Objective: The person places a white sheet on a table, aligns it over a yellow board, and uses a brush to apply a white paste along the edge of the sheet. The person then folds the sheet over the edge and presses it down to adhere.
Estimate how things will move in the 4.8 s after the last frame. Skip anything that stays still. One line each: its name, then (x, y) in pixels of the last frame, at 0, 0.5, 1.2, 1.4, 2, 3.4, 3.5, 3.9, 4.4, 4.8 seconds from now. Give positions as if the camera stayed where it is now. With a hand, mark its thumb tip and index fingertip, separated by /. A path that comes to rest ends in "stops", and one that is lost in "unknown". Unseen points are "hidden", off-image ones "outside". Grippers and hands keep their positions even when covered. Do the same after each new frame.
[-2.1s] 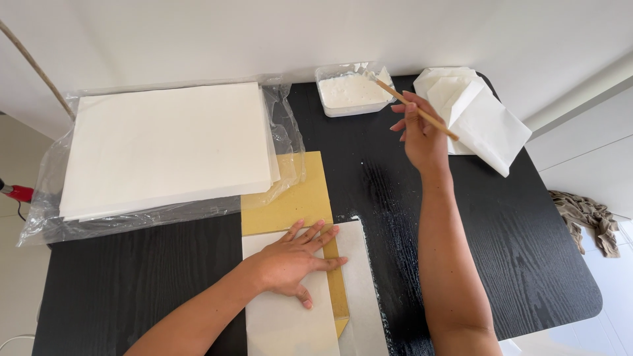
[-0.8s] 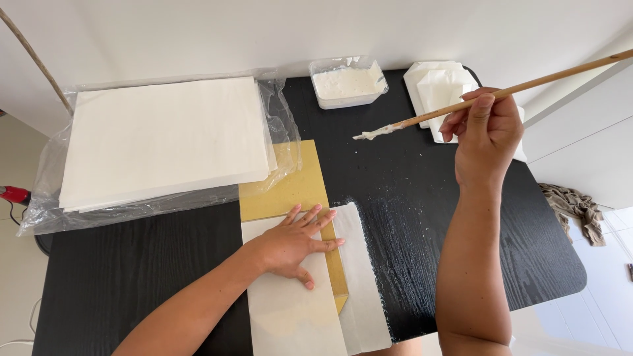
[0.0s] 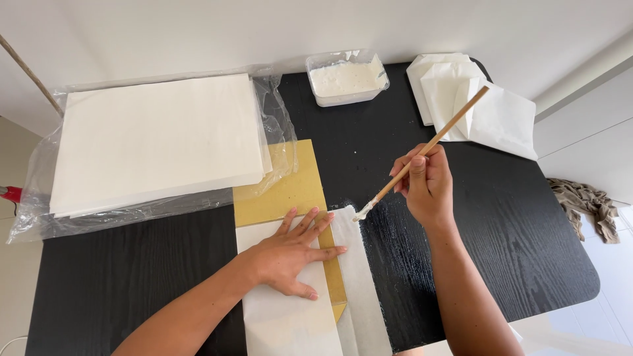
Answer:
long wooden paste brush: (421, 152) (422, 155) (431, 157) (420, 157) (430, 158) (432, 157) (431, 154) (415, 160) (423, 170) (409, 181)
right hand: (418, 154)/(410, 160) (412, 160)/(408, 164) (420, 160)/(416, 164) (410, 162)/(406, 167) (420, 157)/(420, 167) (398, 170)/(397, 174) (402, 171)/(399, 176) (385, 176)/(383, 179) (388, 184)/(384, 190) (383, 200)/(376, 212)

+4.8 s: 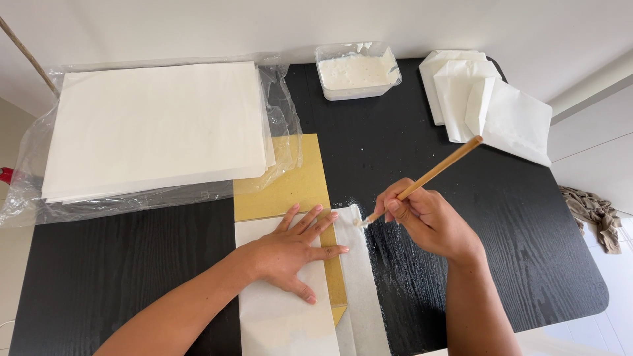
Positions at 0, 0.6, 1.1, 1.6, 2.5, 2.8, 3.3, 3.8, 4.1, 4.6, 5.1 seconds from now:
long wooden paste brush: (419, 183) (435, 176) (424, 173) (420, 172) (428, 177) (453, 177) (455, 241) (452, 257) (454, 251) (443, 234) (512, 156)
left hand: (317, 303)/(348, 250) (317, 303)/(348, 250) (316, 303)/(348, 250) (315, 303)/(348, 250) (317, 303)/(348, 250) (317, 303)/(348, 250) (314, 306)/(349, 259) (309, 308)/(347, 260) (309, 309)/(345, 270) (310, 310)/(345, 277) (308, 311)/(344, 277)
right hand: (391, 202)/(383, 214) (397, 188)/(392, 199) (400, 195)/(395, 207) (390, 192)/(389, 198) (389, 190)/(386, 195) (407, 184)/(400, 186) (410, 239)/(406, 240) (417, 270)/(414, 275) (421, 268)/(414, 271) (406, 241)/(403, 244) (467, 147)/(446, 147)

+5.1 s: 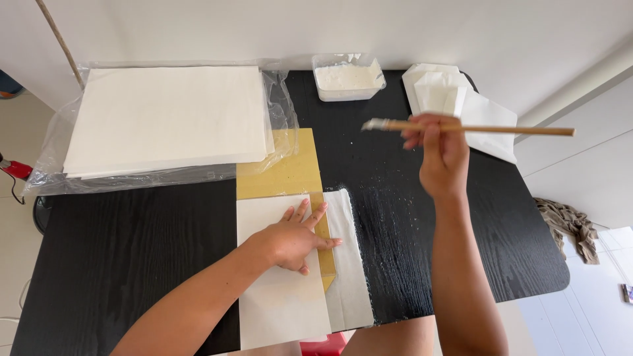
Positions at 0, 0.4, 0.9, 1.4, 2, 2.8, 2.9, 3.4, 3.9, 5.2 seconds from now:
long wooden paste brush: (468, 129) (418, 61) (417, 66) (449, 106) (413, 175) (416, 172) (405, 177) (403, 175) (414, 168) (446, 247)
right hand: (433, 122)/(418, 125) (398, 63)/(391, 65) (400, 65)/(394, 65) (440, 105)/(427, 110) (402, 183)/(390, 186) (404, 178)/(394, 185) (394, 183)/(389, 189) (385, 187)/(390, 191) (385, 179)/(393, 183) (394, 239)/(397, 242)

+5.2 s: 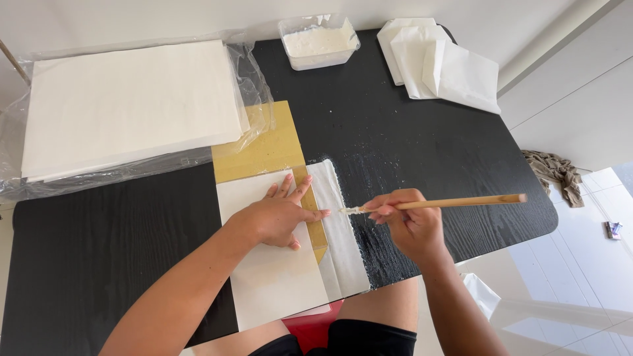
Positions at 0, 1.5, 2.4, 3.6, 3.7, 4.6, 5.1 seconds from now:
long wooden paste brush: (433, 204) (460, 243) (440, 250) (474, 259) (488, 257) (392, 178) (410, 188)
left hand: (293, 246)/(323, 218) (291, 246)/(326, 210) (291, 248)/(325, 211) (293, 246)/(327, 210) (292, 246)/(327, 209) (295, 250)/(321, 199) (296, 249)/(321, 198)
right hand: (380, 203)/(383, 206) (395, 240)/(397, 240) (395, 268)/(390, 267) (419, 275)/(418, 246) (425, 265)/(411, 252) (360, 179)/(356, 178) (378, 204)/(372, 203)

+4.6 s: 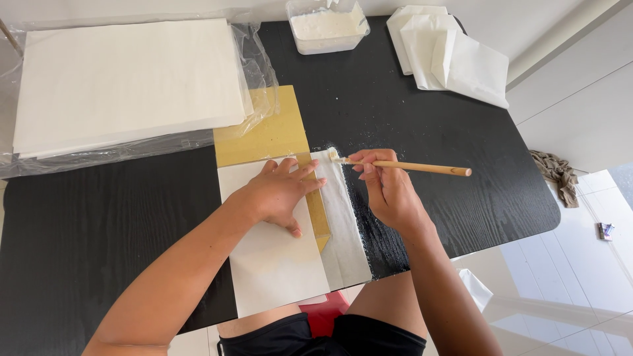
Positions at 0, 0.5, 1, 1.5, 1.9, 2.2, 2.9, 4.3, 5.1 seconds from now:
long wooden paste brush: (401, 165) (419, 176) (423, 213) (476, 243) (457, 281) (450, 275) (491, 230) (382, 11) outside
left hand: (297, 236)/(324, 186) (298, 235)/(325, 184) (298, 236)/(323, 184) (299, 237)/(324, 184) (297, 234)/(325, 179) (296, 234)/(324, 180) (299, 236)/(323, 181) (297, 237)/(316, 174) (297, 238)/(317, 174)
right hand: (368, 165)/(364, 164) (385, 191)/(379, 190) (397, 237)/(388, 236) (424, 254)/(422, 247) (399, 266)/(407, 267) (403, 279)/(402, 276) (422, 233)/(429, 235) (353, 10)/(353, 11) outside

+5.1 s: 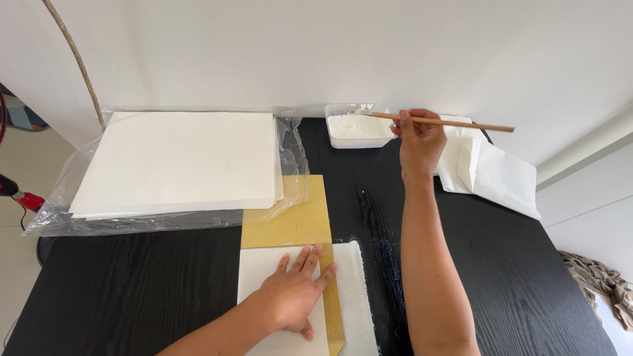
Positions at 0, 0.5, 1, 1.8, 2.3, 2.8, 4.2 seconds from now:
long wooden paste brush: (431, 121) (482, 213) outside outside outside outside outside
right hand: (404, 112)/(408, 113) (432, 216)/(441, 206) outside outside outside outside outside

